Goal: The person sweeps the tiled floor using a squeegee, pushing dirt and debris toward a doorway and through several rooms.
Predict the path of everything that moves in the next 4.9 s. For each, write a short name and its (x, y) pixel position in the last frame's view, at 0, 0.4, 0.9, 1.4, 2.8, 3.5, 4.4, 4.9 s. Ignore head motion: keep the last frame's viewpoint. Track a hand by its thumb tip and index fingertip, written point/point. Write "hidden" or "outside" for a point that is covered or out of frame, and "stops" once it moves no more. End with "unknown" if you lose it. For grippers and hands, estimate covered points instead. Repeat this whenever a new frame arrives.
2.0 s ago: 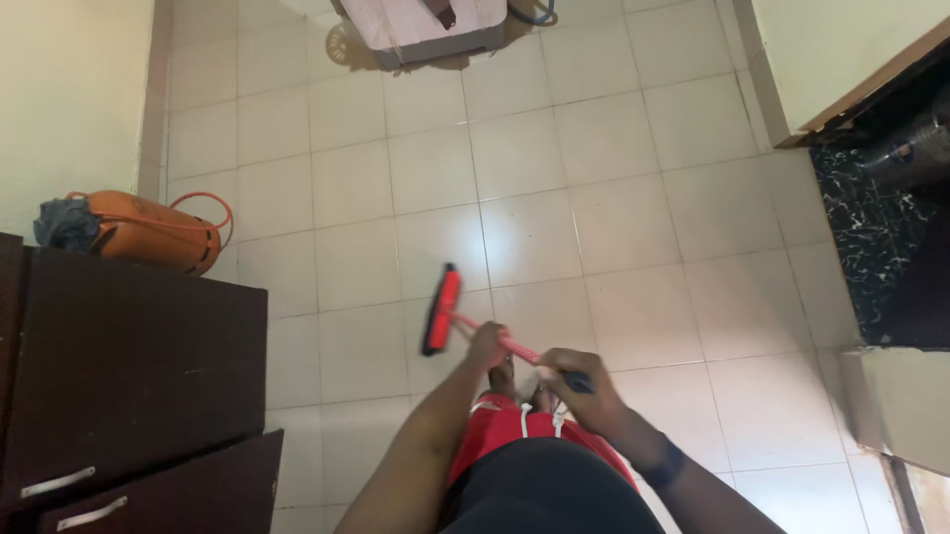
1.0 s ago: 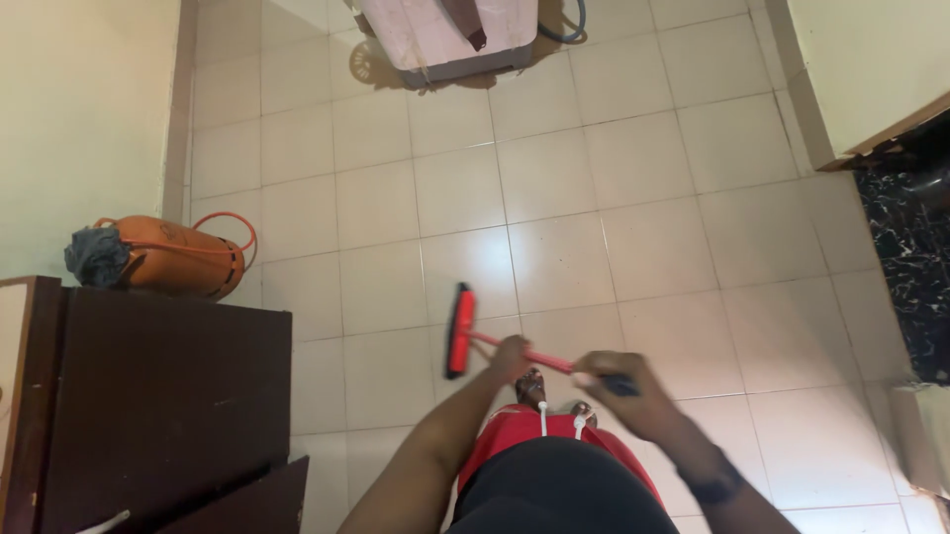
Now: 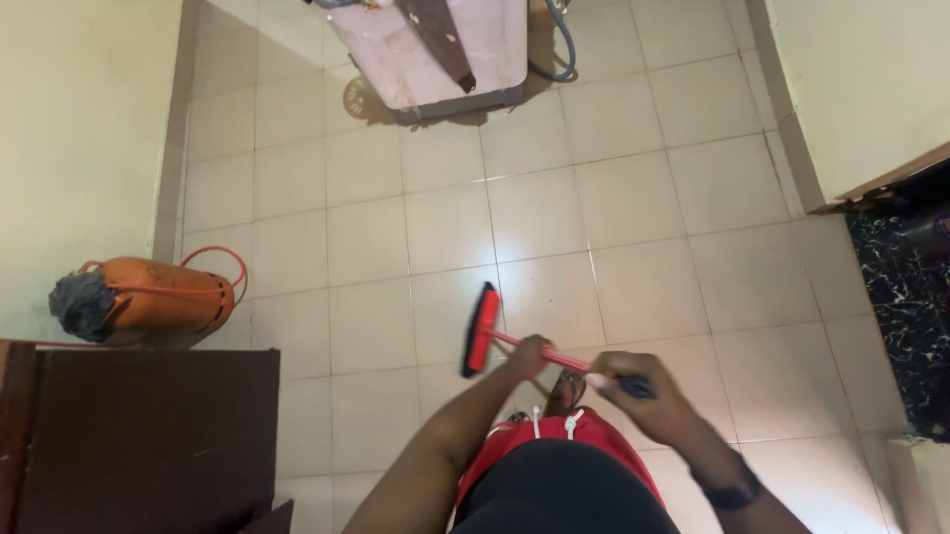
red long-handled broom with black bristles: (549, 355) (611, 325) (524, 298) (547, 263) (499, 160) (468, 81) (464, 36) (551, 41)
left hand: (557, 350)/(559, 350) (605, 335)/(601, 335) (523, 317)/(522, 309) (554, 287)/(554, 284) (511, 195)/(517, 183) (474, 129)/(473, 124) (478, 84)/(481, 78) (565, 96)/(562, 100)
right hand: (592, 380)/(598, 388) (706, 345)/(736, 352) (557, 318)/(560, 326) (573, 262)/(596, 268) (508, 129)/(512, 137) (496, 23)/(500, 36) outside outside

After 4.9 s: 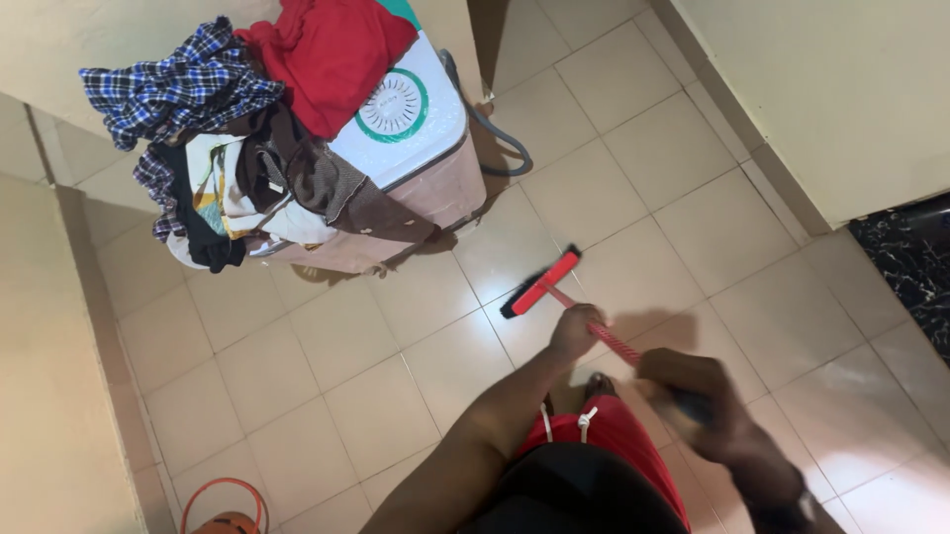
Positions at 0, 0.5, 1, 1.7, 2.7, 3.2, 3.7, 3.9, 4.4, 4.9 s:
red long-handled broom with black bristles: (598, 331) (543, 322) (734, 267) (639, 214) (655, 149) (608, 140) (728, 35) outside (660, 26) outside
left hand: (604, 325)/(600, 327) (542, 317)/(532, 315) (709, 287)/(707, 286) (625, 234)/(620, 233) (642, 188)/(642, 185) (592, 173)/(582, 179) (705, 99)/(693, 105) (736, 58)/(728, 65) (633, 78)/(633, 80) (675, 8)/(669, 11)
right hand: (641, 384)/(643, 378) (614, 358)/(615, 348) (880, 286)/(906, 278) (731, 200)/(733, 199) (729, 93)/(733, 99) (706, 55)/(702, 66) outside outside outside outside

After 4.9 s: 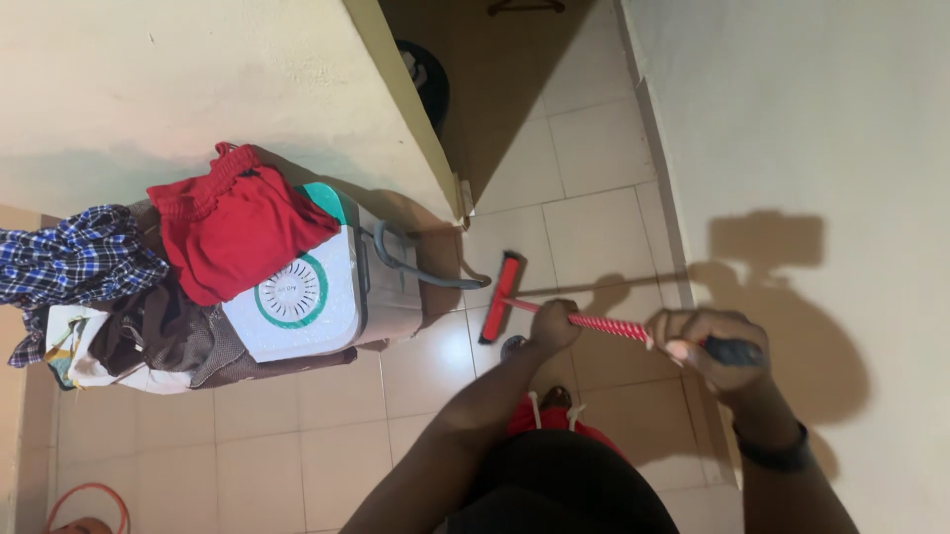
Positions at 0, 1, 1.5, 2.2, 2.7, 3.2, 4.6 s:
red long-handled broom with black bristles: (576, 319) (578, 229) (616, 209) (576, 174) (644, 164) (613, 164) (705, 75)
left hand: (579, 317)/(576, 313) (585, 256)/(581, 248) (623, 228)/(615, 229) (568, 203)/(573, 196) (630, 208)/(626, 208) (609, 201)/(611, 196) (665, 137)/(660, 138)
right hand: (675, 346)/(689, 361) (696, 211)/(696, 215) (667, 185)/(680, 188) (653, 142)/(661, 155) (774, 87)/(781, 103) (646, 130)/(640, 143) outside

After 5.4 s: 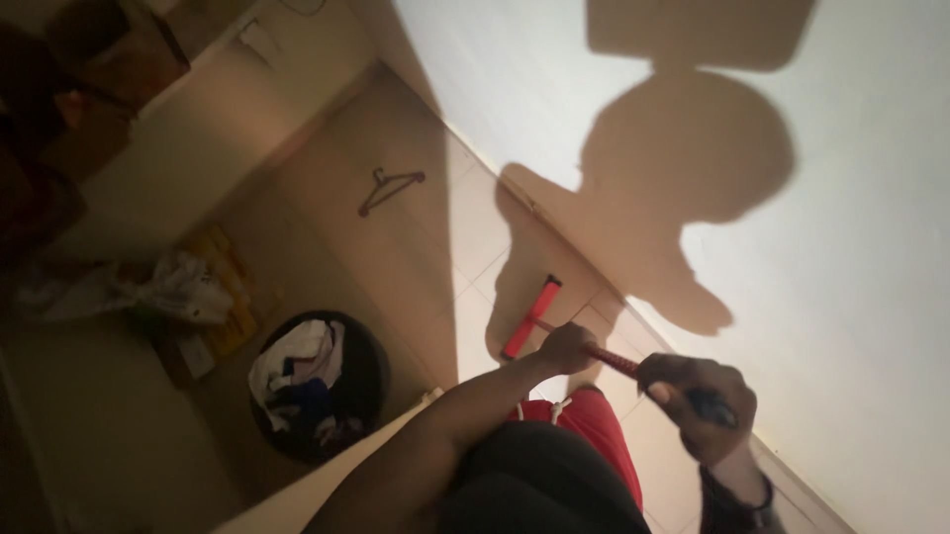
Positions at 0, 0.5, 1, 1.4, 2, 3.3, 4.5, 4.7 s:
red long-handled broom with black bristles: (594, 352) (525, 293) (538, 258) (479, 208) (594, 345) (652, 458) outside outside
left hand: (596, 356)/(587, 354) (530, 298)/(528, 299) (538, 272)/(534, 268) (494, 228)/(489, 222) (590, 358)/(582, 353) (628, 433)/(624, 422) (710, 533)/(707, 524) outside
right hand: (652, 381)/(654, 384) (555, 316)/(554, 316) (557, 269)/(563, 276) (464, 222)/(469, 225) (595, 401)/(607, 421) outside outside outside

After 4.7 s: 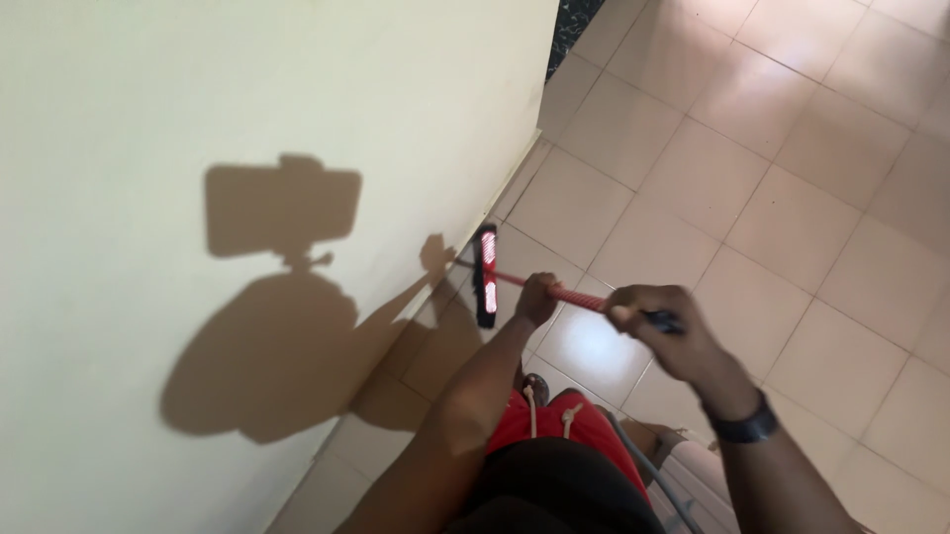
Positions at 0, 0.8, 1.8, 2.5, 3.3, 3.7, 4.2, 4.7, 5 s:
red long-handled broom with black bristles: (558, 292) (592, 265) (708, 214) (628, 219) (661, 100) (753, 59) (700, 138) (834, 123) (796, 215)
left hand: (563, 282)/(555, 292) (584, 273)/(579, 280) (682, 230)/(674, 233) (602, 243)/(591, 248) (632, 145)/(626, 150) (710, 119)/(700, 120) (655, 187)/(648, 190) (779, 185)/(758, 178) (723, 271)/(713, 262)
right hand: (617, 313)/(633, 334) (665, 257)/(667, 265) (832, 162)/(843, 193) (751, 162)/(747, 190) (784, 9)/(798, 43) outside (854, 55)/(862, 94) outside outside

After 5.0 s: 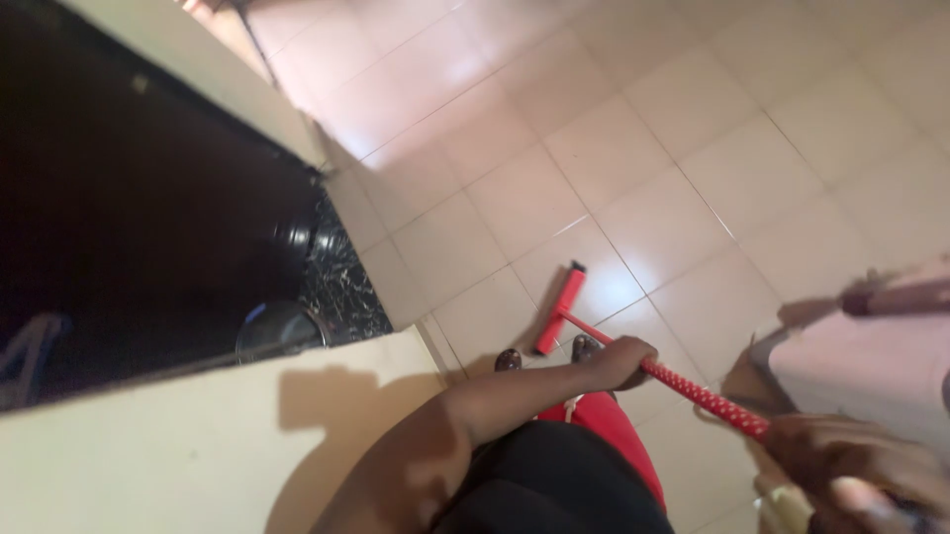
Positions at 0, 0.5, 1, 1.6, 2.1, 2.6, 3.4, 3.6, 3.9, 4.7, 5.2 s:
red long-handled broom with black bristles: (652, 368) (612, 406) (571, 353) (609, 409) (574, 344) (629, 382) (792, 360) (754, 354) (684, 300) (730, 277) (798, 246)
left hand: (656, 371)/(642, 370) (600, 405)/(599, 399) (573, 351)/(558, 342) (602, 408)/(604, 401) (585, 342)/(568, 337) (611, 392)/(617, 381) (756, 372)/(734, 369) (716, 366)/(709, 360) (655, 309)/(652, 307) (696, 299)/(690, 291) (754, 285)/(737, 277)
right hand: (854, 481)/(850, 499) (715, 529)/outside (673, 495)/(653, 499) (714, 533)/outside (674, 484)/(663, 497) (740, 495)/(725, 503) outside outside/(939, 464) (799, 369)/(798, 382) (908, 328)/(890, 350) outside

